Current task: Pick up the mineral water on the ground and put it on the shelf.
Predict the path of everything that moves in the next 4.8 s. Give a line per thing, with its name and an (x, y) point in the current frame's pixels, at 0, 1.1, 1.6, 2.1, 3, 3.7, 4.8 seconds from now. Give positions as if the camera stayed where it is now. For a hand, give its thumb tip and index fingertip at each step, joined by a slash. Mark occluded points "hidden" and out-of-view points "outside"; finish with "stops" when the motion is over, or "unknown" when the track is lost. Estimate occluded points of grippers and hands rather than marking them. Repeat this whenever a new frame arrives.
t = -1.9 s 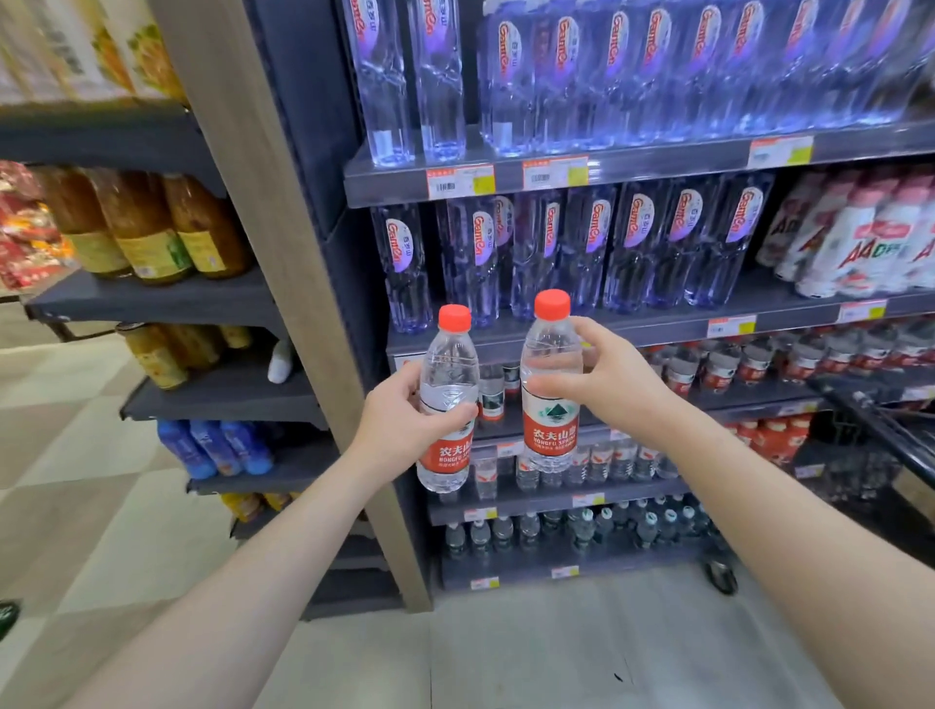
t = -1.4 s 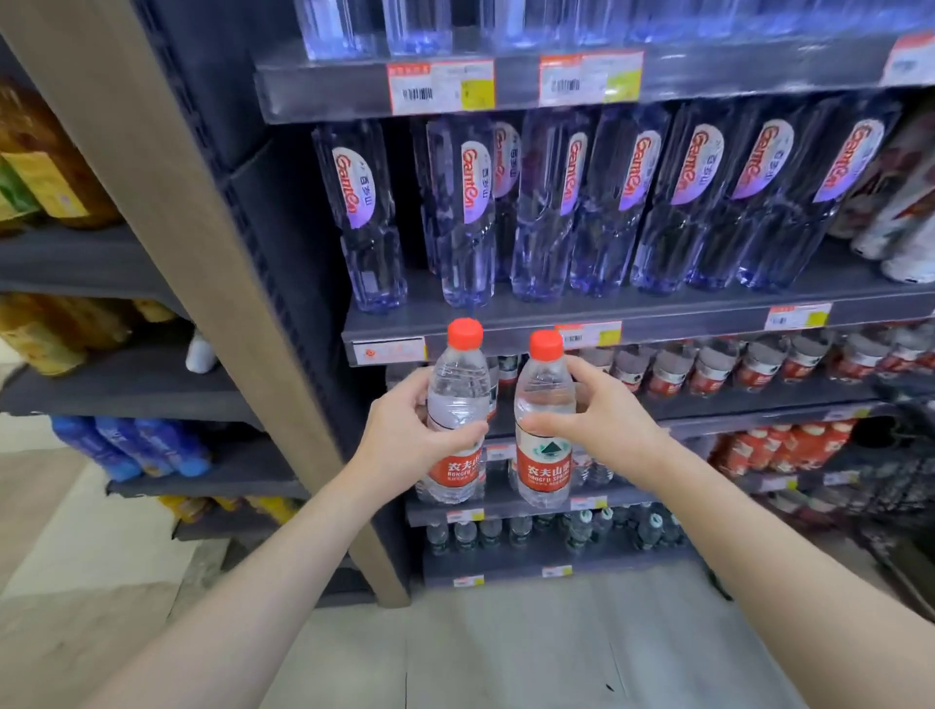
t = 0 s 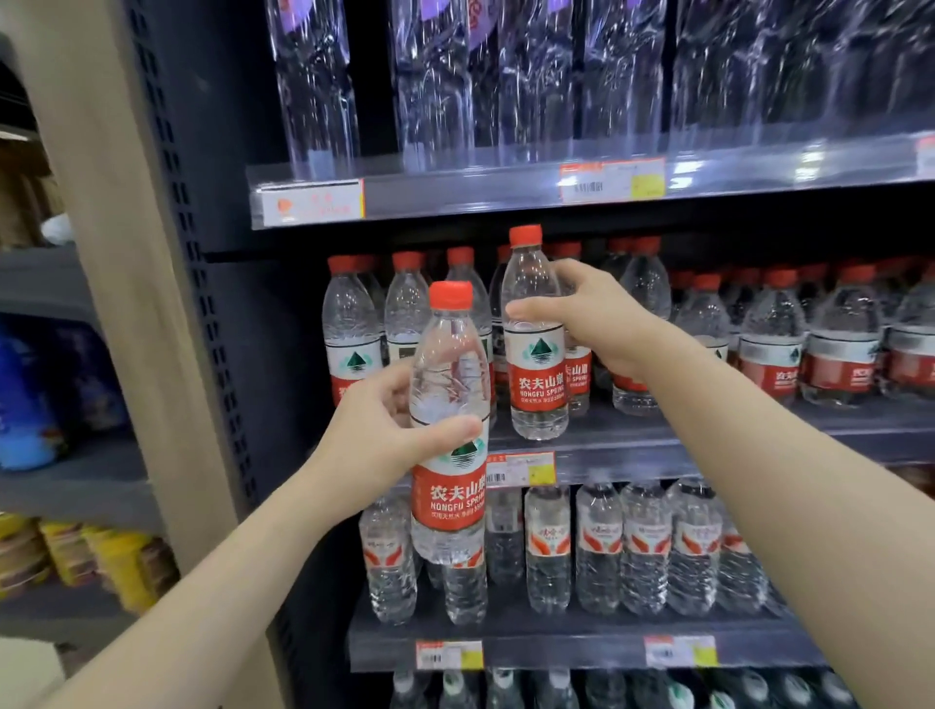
red-capped mineral water bottle: (533, 335) (517, 337) (514, 335) (511, 331) (510, 326) (511, 326) hidden
red-capped mineral water bottle: (450, 424) (451, 435) (454, 435) (463, 442) (458, 436) (452, 435) (522, 342)
left hand: (476, 430)/(464, 365) (471, 441)/(461, 383) (473, 444)/(461, 385) (483, 449)/(467, 384) (480, 447)/(461, 383) (473, 448)/(463, 394) (551, 348)/(513, 298)
right hand: (507, 311)/(522, 281) (508, 366)/(551, 309) (505, 369)/(550, 311) (514, 368)/(547, 311) (517, 363)/(541, 315) (512, 361)/(539, 320) (519, 388)/(541, 294)

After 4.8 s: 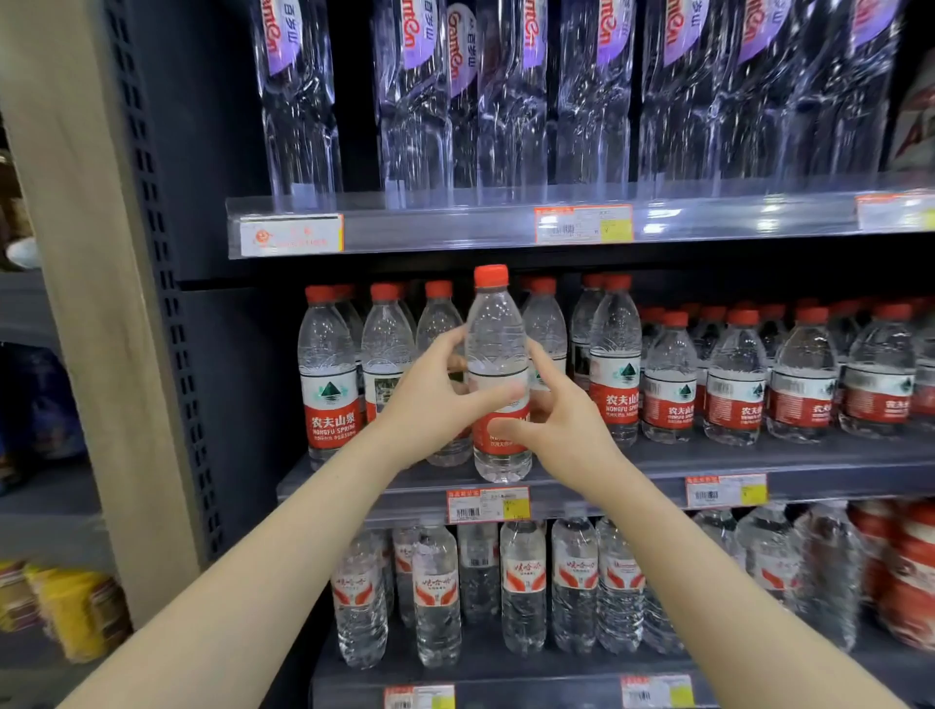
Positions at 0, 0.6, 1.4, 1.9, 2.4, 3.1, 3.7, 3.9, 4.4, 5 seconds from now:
left hand: (525, 382)/(490, 331) (498, 446)/(480, 365) (489, 432)/(474, 379) (489, 427)/(474, 379) (486, 419)/(469, 376) (431, 403)/(420, 396) (408, 413)/(355, 387) (401, 419)/(358, 392) (417, 445)/(367, 437) (419, 443)/(368, 420)
right hand: (494, 421)/(516, 329) (482, 417)/(530, 338) (494, 422)/(527, 341) (491, 420)/(526, 342) (492, 416)/(526, 341) (493, 392)/(519, 351) (425, 371)/(452, 341) (423, 371)/(451, 341) (359, 350)/(399, 331) (375, 352)/(400, 351)

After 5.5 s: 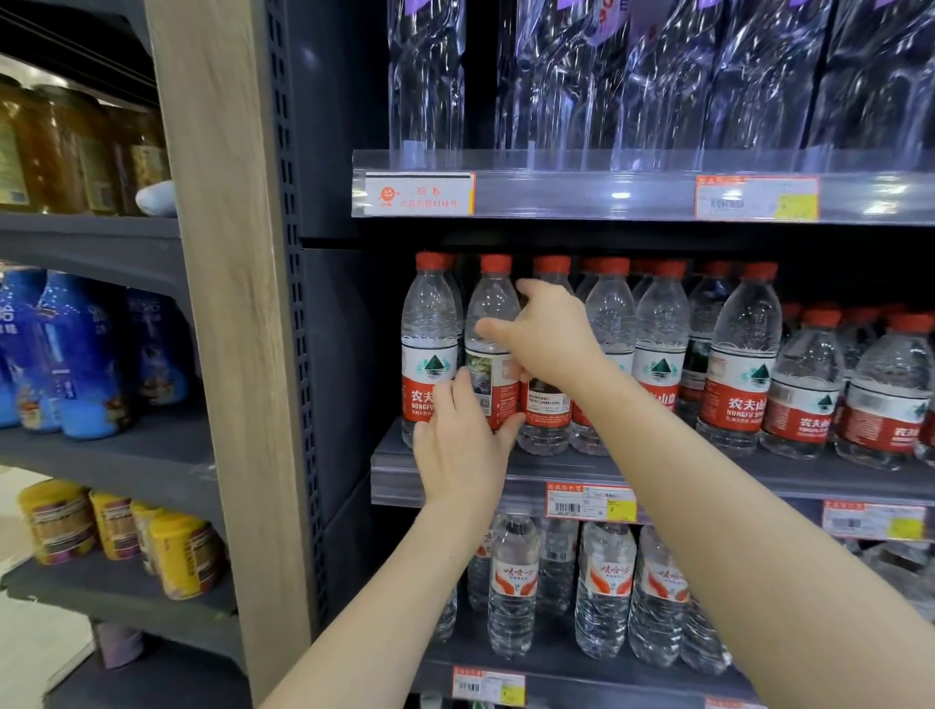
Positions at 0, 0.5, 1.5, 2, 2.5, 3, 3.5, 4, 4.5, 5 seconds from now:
left hand: (521, 426)/(459, 381) (514, 411)/(459, 368) (516, 420)/(453, 370) (497, 419)/(464, 378) (491, 420)/(470, 393) (498, 421)/(462, 385) (551, 422)/(512, 390) (574, 432)/(517, 391) (558, 430)/(523, 394) (559, 434)/(521, 400)
right hand: (482, 319)/(512, 292) (478, 321)/(510, 290) (478, 319)/(510, 274) (486, 321)/(514, 265) (490, 315)/(509, 281) (548, 305)/(586, 259) (538, 301)/(569, 296) (524, 308)/(571, 285) (552, 306)/(565, 276) (538, 307)/(565, 279)

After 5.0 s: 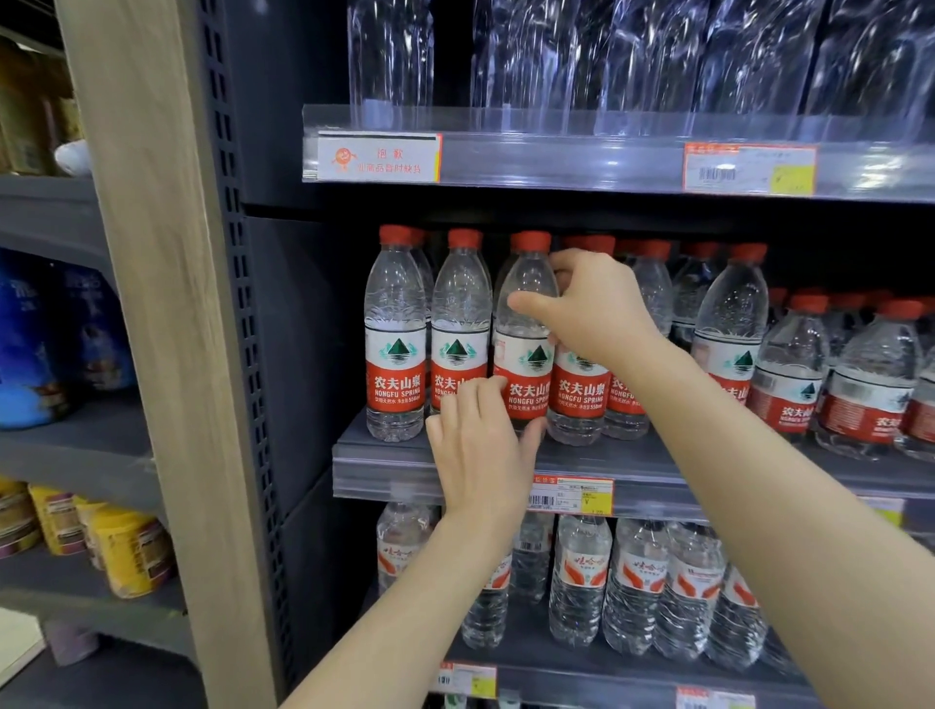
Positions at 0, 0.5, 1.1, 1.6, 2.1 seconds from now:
left hand: (534, 422)/(495, 387) (521, 418)/(487, 382) (526, 420)/(489, 393) (517, 400)/(491, 387) (423, 393)/(365, 361)
right hand: (512, 286)/(543, 257) (553, 265)/(561, 240) (563, 339)/(613, 340) (572, 343)/(613, 331) (562, 355)/(621, 315)

